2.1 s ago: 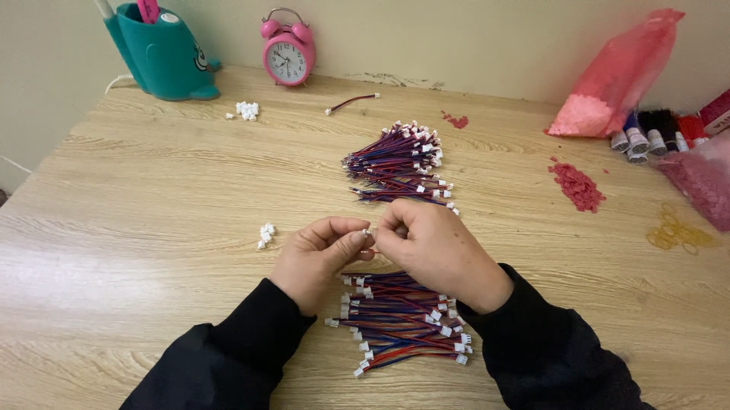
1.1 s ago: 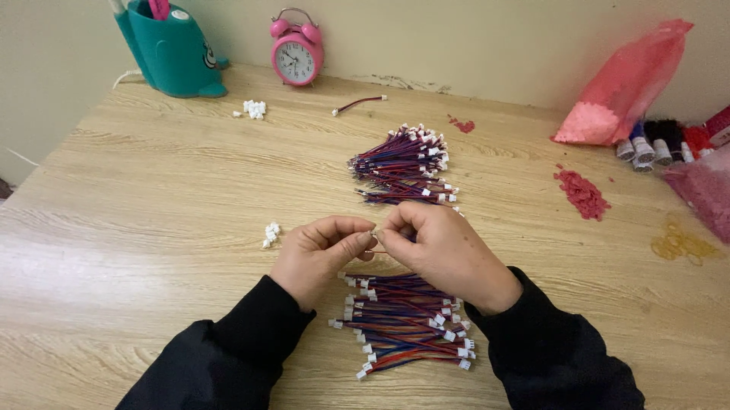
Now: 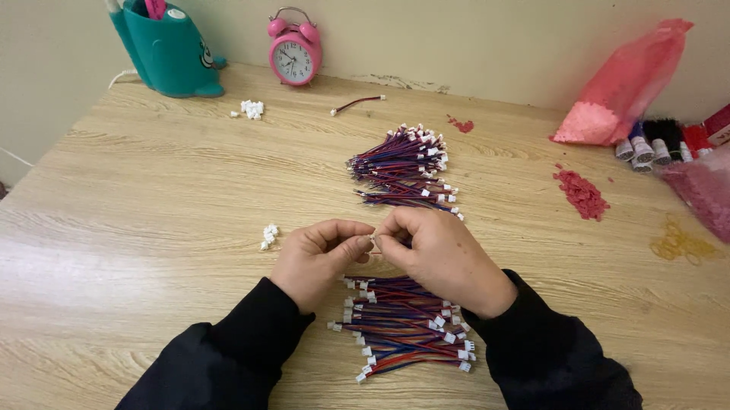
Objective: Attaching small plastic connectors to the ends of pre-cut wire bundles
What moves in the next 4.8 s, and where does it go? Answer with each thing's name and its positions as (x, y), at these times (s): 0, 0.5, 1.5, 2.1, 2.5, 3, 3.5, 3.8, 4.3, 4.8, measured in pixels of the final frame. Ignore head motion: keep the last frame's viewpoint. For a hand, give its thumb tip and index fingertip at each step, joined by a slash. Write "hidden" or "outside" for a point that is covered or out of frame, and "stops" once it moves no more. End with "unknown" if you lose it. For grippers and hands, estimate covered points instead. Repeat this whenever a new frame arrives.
small white plastic connector: (372, 239) (366, 231) (368, 228) (357, 226) (362, 230) (362, 232) (363, 233) (367, 235) (364, 233) (360, 230)
left hand: (369, 240)/(371, 230) (362, 232)/(364, 223) (364, 226)/(369, 226) (352, 226)/(360, 215) (356, 229)/(364, 221) (358, 229)/(366, 221) (359, 230)/(366, 222) (365, 235)/(368, 224) (361, 231)/(365, 222) (353, 224)/(358, 220)
right hand: (377, 240)/(380, 244) (376, 236)/(375, 239) (376, 230)/(373, 233) (376, 229)/(377, 227) (374, 232)/(375, 236) (376, 233)/(375, 236) (378, 232)/(376, 237) (377, 236)/(379, 243) (374, 232)/(374, 239) (367, 244)/(364, 235)

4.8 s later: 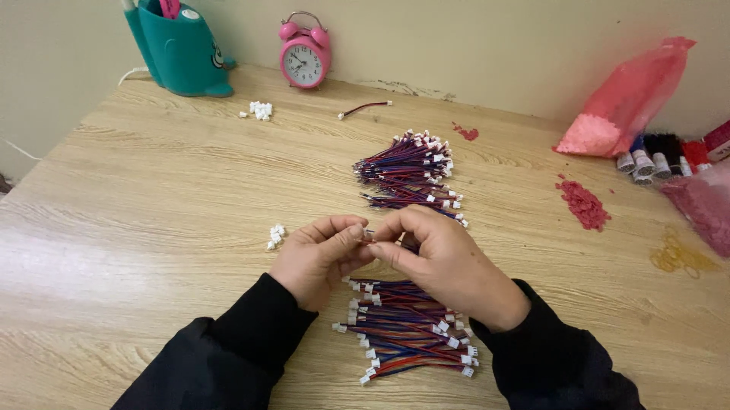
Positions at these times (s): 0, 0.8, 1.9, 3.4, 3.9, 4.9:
right hand: (375, 247)/(372, 238) (389, 230)/(383, 230) (375, 247)/(377, 253) (389, 234)/(395, 248) (391, 235)/(395, 247) (378, 235)/(373, 236)

